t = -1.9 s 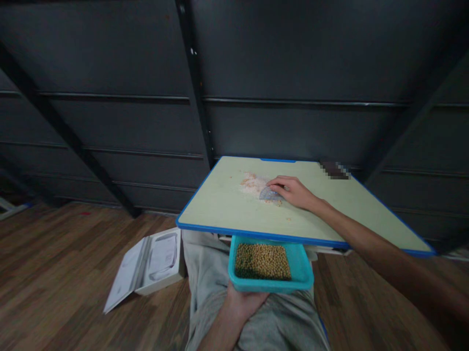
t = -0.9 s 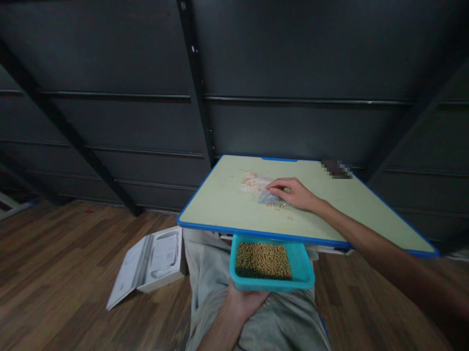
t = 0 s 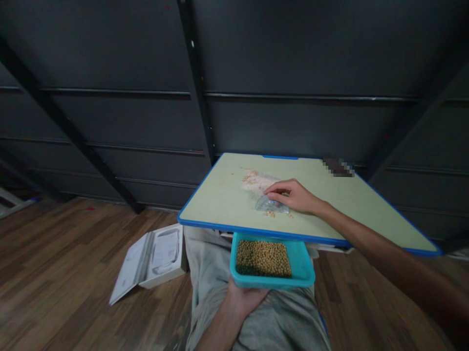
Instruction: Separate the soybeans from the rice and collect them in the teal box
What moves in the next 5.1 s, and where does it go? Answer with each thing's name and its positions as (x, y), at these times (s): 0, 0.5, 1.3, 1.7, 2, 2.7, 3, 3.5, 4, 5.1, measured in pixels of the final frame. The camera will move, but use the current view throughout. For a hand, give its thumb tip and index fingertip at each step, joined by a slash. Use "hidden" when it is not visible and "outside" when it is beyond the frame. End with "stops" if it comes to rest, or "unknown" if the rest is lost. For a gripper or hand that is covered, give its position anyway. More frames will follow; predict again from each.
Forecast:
clear plastic protractor: (270, 205) (271, 212) (277, 195) (289, 183) (299, 179) (300, 183) (300, 187) (299, 191) (299, 198) (281, 222)
right hand: (268, 196)/(264, 197) (267, 204)/(264, 205) (275, 186)/(272, 188) (291, 174)/(290, 178) (300, 171)/(300, 174) (300, 176)/(299, 179) (297, 179)/(298, 182) (294, 184)/(296, 187) (292, 190)/(294, 193) (273, 212)/(274, 215)

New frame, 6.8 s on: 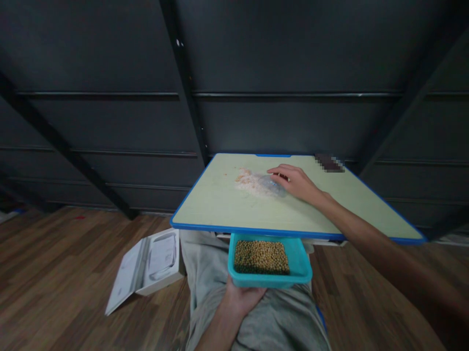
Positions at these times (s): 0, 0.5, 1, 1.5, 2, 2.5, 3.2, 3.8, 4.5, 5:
clear plastic protractor: (271, 184) (267, 188) (270, 207) (265, 194) (264, 189) (267, 177) (268, 178) (272, 176) (270, 176) (269, 180)
right hand: (272, 177)/(266, 176) (269, 184)/(262, 177) (264, 201)/(261, 200) (265, 194)/(260, 193) (270, 188)/(259, 187) (274, 176)/(265, 174) (275, 176)/(267, 174) (279, 173)/(271, 171) (277, 174)/(269, 173) (276, 175)/(268, 176)

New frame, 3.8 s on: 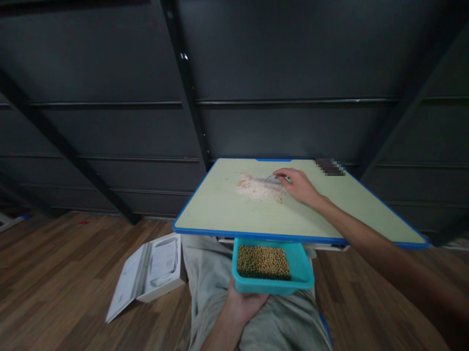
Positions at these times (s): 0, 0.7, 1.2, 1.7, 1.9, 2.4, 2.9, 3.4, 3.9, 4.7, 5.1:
clear plastic protractor: (273, 180) (270, 181) (270, 184) (270, 183) (269, 185) (270, 186) (268, 190) (265, 194) (263, 198) (261, 206) (257, 198)
right hand: (280, 177)/(272, 176) (277, 179)/(270, 178) (277, 180)/(269, 180) (277, 180)/(269, 180) (276, 180)/(269, 181) (276, 182)/(267, 183) (274, 186)/(265, 186) (270, 190)/(261, 189) (267, 194)/(259, 193) (263, 201)/(255, 198) (264, 196)/(255, 192)

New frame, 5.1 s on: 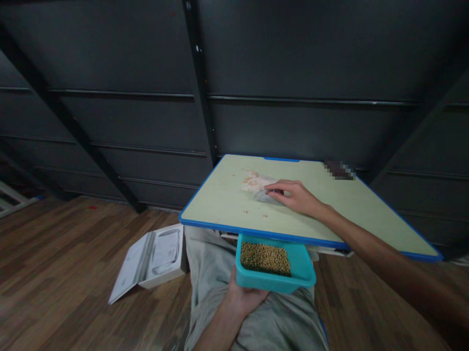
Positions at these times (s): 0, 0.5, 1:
teal plastic box: (274, 262) (265, 259) (267, 259)
clear plastic protractor: (264, 196) (238, 204) (252, 204)
left hand: (255, 259)/(262, 244) (248, 252)/(253, 238) (250, 253)/(255, 238)
right hand: (270, 194)/(262, 190) (246, 205)/(237, 202) (258, 201)/(250, 200)

